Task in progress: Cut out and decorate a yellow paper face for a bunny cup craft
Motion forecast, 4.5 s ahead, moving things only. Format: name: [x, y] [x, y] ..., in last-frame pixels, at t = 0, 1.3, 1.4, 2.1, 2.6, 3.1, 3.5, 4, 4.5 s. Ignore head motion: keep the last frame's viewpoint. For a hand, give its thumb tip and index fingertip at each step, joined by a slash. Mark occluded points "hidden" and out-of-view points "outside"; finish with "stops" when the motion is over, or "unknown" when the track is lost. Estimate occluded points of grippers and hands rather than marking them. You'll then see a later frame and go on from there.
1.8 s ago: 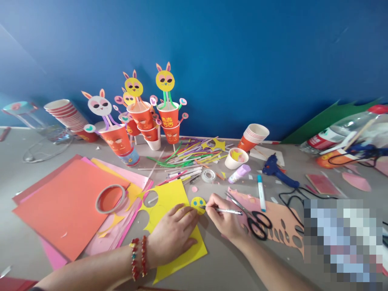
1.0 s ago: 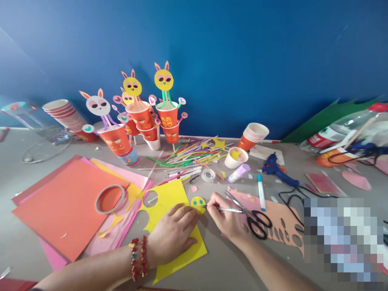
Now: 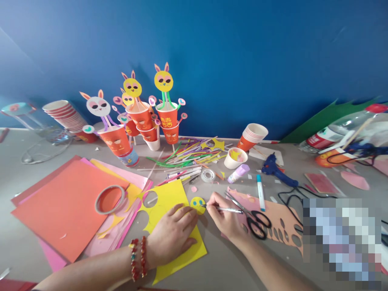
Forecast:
black gel pen with clear barrel: [224, 209] [228, 210] [228, 207] [261, 211] [253, 237] [292, 227] [266, 231] [265, 229] [257, 236]
black pen cap: [195, 178] [195, 178] [195, 178] [195, 178] [195, 178] [195, 178] [198, 183] [204, 191] [209, 214]
left hand: [197, 241]/[202, 218] [197, 241]/[202, 218] [197, 241]/[201, 218] [197, 240]/[200, 227] [196, 234]/[201, 231] [197, 189]/[198, 191] [197, 183]/[196, 183] [201, 192]/[200, 192] [210, 217]/[211, 216]
right hand: [210, 202]/[214, 211] [213, 203]/[215, 212] [214, 202]/[214, 207] [247, 204]/[247, 206] [232, 229]/[232, 235] [275, 212]/[271, 215] [254, 219]/[248, 225] [253, 215]/[248, 224] [241, 223]/[238, 232]

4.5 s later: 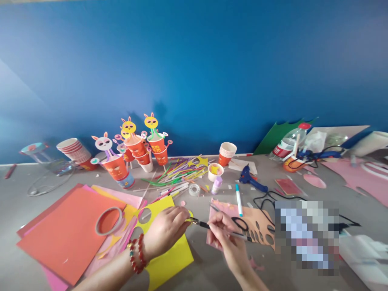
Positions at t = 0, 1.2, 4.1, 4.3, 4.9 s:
black gel pen with clear barrel: [221, 230] [219, 245] [218, 245] [217, 251] [214, 260]
black pen cap: [190, 220] [199, 248] [201, 248] [200, 258] [208, 263]
left hand: [189, 221]/[190, 221] [192, 249]/[196, 251] [200, 257]/[189, 256] [199, 265]/[192, 266] [205, 264]/[200, 272]
right hand: [209, 221]/[210, 230] [205, 237]/[204, 248] [208, 227]/[212, 253] unknown

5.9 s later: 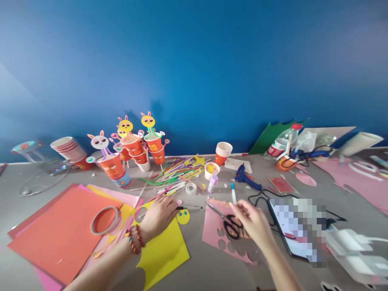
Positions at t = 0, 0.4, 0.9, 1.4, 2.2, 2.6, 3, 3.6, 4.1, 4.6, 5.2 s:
black gel pen with clear barrel: [189, 208] [195, 200] [190, 197] stops
black pen cap: [179, 208] [185, 201] [179, 197] stops
white marker with purple tip: [172, 188] [172, 188] [172, 188] [172, 188] [171, 187] [175, 190] [204, 232] [205, 216] [198, 213] stops
left hand: [180, 210]/[178, 212] [184, 201]/[181, 202] [173, 210]/[175, 210] [158, 207]/[160, 210] [160, 189]/[162, 190] [158, 198]/[160, 199] [186, 239]/[182, 245] [180, 240]/[180, 238] [181, 236]/[181, 234] stops
right hand: [229, 207]/[235, 216] [233, 203]/[239, 210] [232, 204]/[236, 203] [234, 201]/[238, 202] [215, 219]/[219, 225] [196, 225]/[197, 224] [187, 230]/[189, 243] [195, 214]/[197, 217] [190, 212]/[193, 219] stops

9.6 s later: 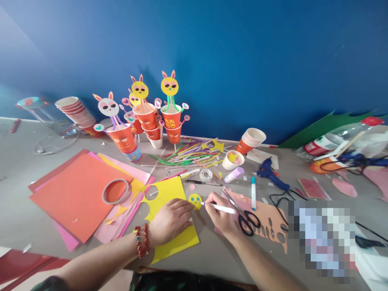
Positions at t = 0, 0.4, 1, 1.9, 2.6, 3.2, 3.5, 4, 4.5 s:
right hand: [208, 201]/[210, 208] [208, 202]/[209, 208] [205, 198]/[208, 201] [201, 202]/[204, 209] stops

